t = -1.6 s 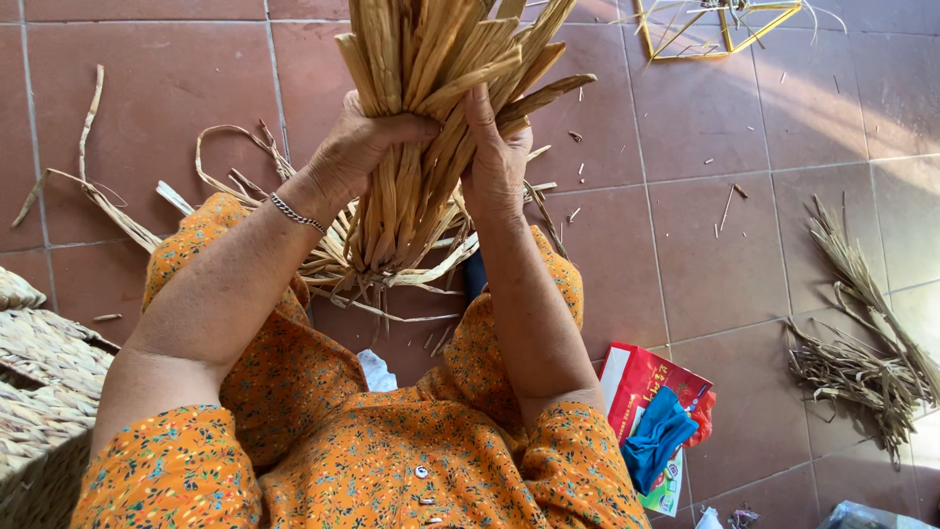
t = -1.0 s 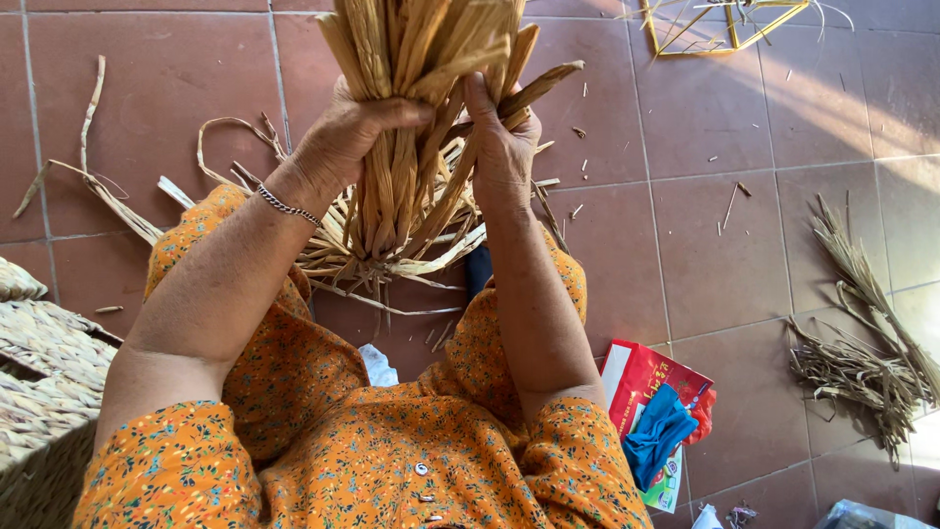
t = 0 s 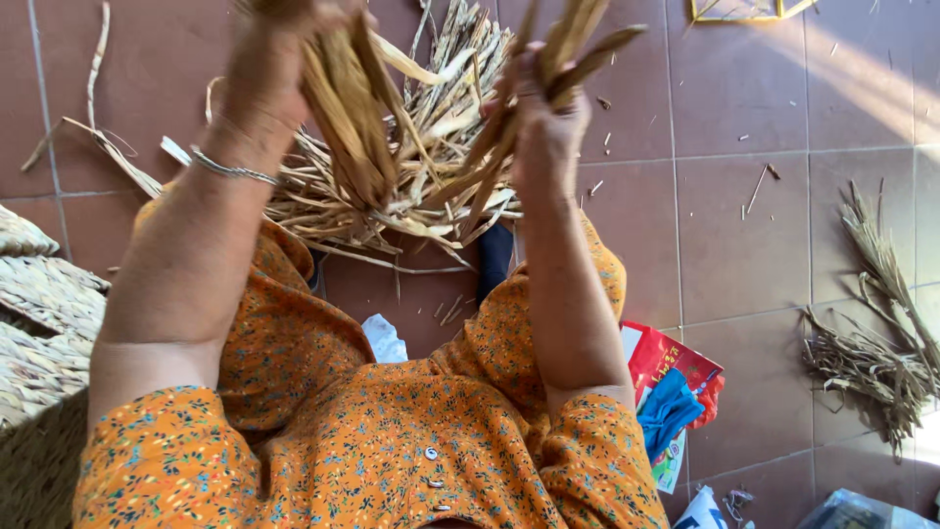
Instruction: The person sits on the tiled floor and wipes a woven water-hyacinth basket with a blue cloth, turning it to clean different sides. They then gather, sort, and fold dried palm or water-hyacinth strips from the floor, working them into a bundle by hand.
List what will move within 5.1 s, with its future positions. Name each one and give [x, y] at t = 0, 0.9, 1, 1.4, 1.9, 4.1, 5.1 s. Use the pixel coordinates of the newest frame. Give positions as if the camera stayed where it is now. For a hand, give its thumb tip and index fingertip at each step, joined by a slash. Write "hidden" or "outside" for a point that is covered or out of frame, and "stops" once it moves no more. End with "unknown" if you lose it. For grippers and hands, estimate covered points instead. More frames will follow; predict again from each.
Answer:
large bundle of golden dried strips: [350, 103] [413, 91] [419, 92] [426, 109] [433, 111] [246, 178] [227, 159]
left hand: [360, 19]/outside [427, 82]/[440, 54] [428, 84]/[441, 59] [447, 108]/[454, 66] [455, 121]/[458, 75] [202, 117]/[196, 110] [157, 125]/[173, 52]
right hand: [532, 62]/[521, 59] [532, 42]/[478, 40] [520, 43]/[486, 29] [480, 66]/[498, 39] [560, 47]/[508, 16] [455, 219]/[459, 231] [506, 130]/[495, 133]

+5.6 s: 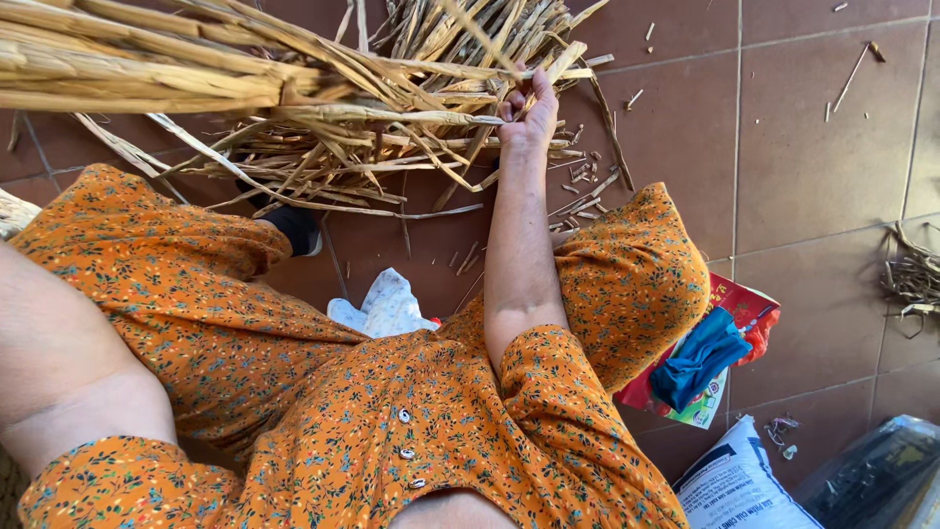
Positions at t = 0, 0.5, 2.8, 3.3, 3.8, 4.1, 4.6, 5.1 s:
large bundle of golden dried strips: hidden hidden [355, 47] outside outside outside outside outside
dried binding strip: hidden hidden hidden hidden [458, 10] [480, 52] [515, 127] [539, 93]
right hand: [547, 56]/[531, 57] outside [360, 13]/[381, 0] unknown

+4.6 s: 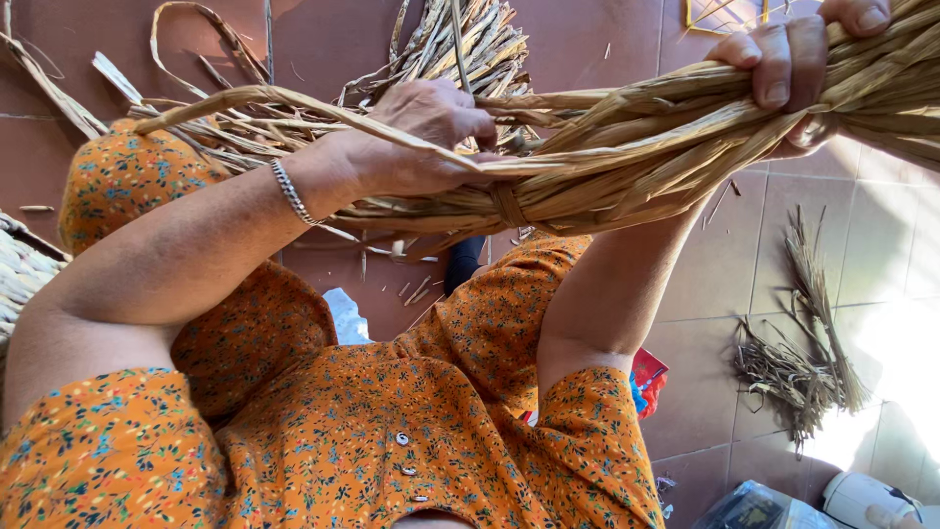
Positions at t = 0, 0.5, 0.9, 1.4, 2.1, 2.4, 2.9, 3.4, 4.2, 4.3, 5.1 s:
large bundle of golden dried strips: [698, 129] [725, 150] [712, 149] [682, 145] [682, 76] [618, 36] [508, 20] [452, 41] [459, 45] [456, 49] [414, 75]
dried binding strip: [504, 198] [531, 179] [519, 200] [493, 206] outside outside outside outside outside outside hidden
left hand: [499, 167]/[493, 142] [468, 126]/[473, 113] [470, 122]/[492, 145] [475, 184]/[479, 174] outside outside outside outside outside outside outside
right hand: [799, 128]/[875, 30] [838, 156]/[916, 74] [842, 153]/[876, 109] [818, 122]/[815, 130] [693, 53]/[751, 5] [571, 61]/outside [465, 82]/outside [428, 116]/[411, 60] [419, 78]/[423, 38] [417, 82]/[421, 41] [395, 140]/[375, 76]

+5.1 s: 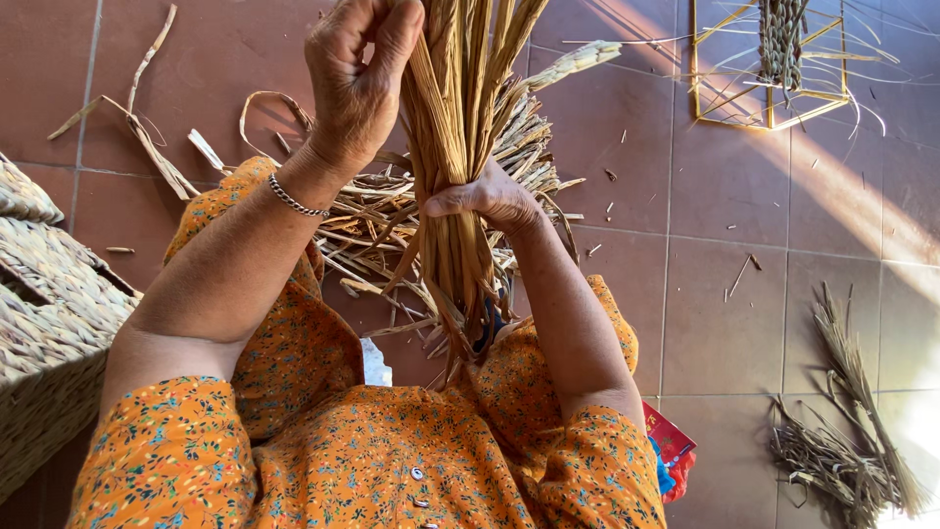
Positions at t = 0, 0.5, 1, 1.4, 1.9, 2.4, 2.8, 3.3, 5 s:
large bundle of golden dried strips: [452, 159] [447, 167] [498, 146] [506, 149] [506, 151] [443, 130] [431, 129] [440, 131] hidden
left hand: [413, 11]/[421, 28] outside/[385, 1] outside/[367, 28] [459, 163]/[452, 127] [477, 202]/[483, 71] [463, 110]/[463, 45] [455, 80]/[450, 50] [462, 86]/[466, 48] unknown
right hand: [433, 210]/[420, 159] [432, 224]/[409, 166] [470, 179]/[466, 129] [478, 179]/[473, 130] [482, 181]/[477, 139] [433, 171]/[459, 123] [424, 191]/[445, 146] [511, 107]/[546, 59] [574, 112]/[557, 109]

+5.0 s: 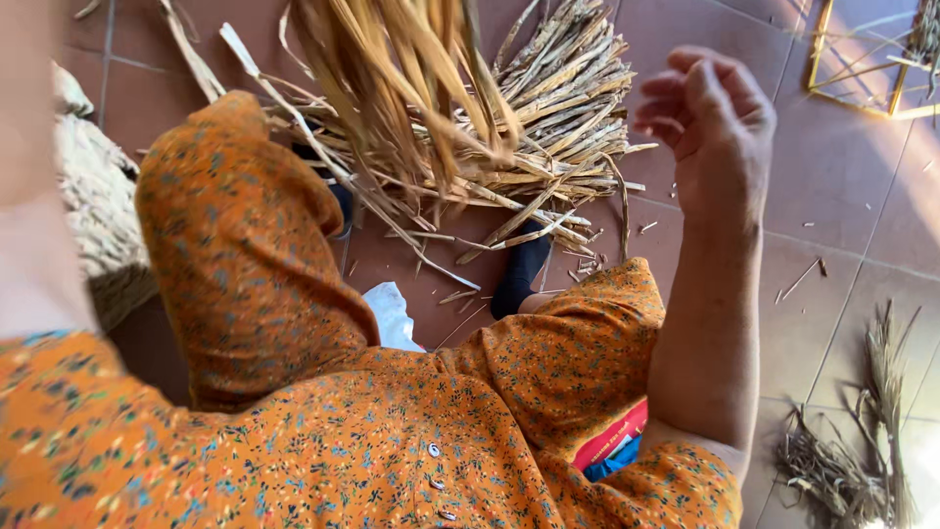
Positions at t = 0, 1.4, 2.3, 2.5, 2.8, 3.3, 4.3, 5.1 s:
small bunch of dried strips: hidden hidden hidden hidden hidden [480, 167] [444, 195] [307, 188]
right hand: [704, 68]/[678, 60] [538, 249]/[531, 246] [528, 256]/[522, 255] [522, 255]/[517, 253] [512, 254]/[509, 260] [511, 246]/[507, 252] [468, 348]/[455, 333] [480, 284]/[450, 291]

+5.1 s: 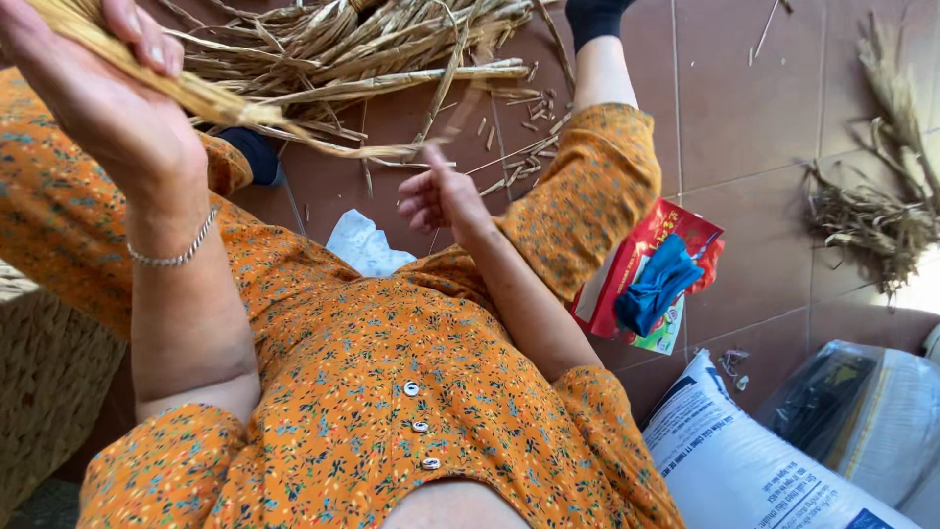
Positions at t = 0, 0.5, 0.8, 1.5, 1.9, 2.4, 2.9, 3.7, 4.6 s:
small bunch of dried strips: [169, 81] [422, 165] [421, 166] [455, 183] [456, 168] [471, 159] [452, 146] [504, 165] [476, 156]
left hand: [41, 7]/[142, 67] [418, 174]/[424, 194] [411, 177]/[420, 193] [436, 137]/[437, 119] [410, 158]/[421, 150] [327, 74]/[312, 73] [394, 153]/[392, 149] [362, 121]/[357, 117] [394, 162]/[397, 161]
right hand: [432, 153]/[409, 177] [447, 126]/[421, 120] [450, 121]/[435, 111] [475, 137]/[468, 135] [485, 124]/[474, 120] [506, 114]/[496, 115] [482, 105]/[456, 89] [510, 116]/[507, 110] [521, 113]/[506, 107]

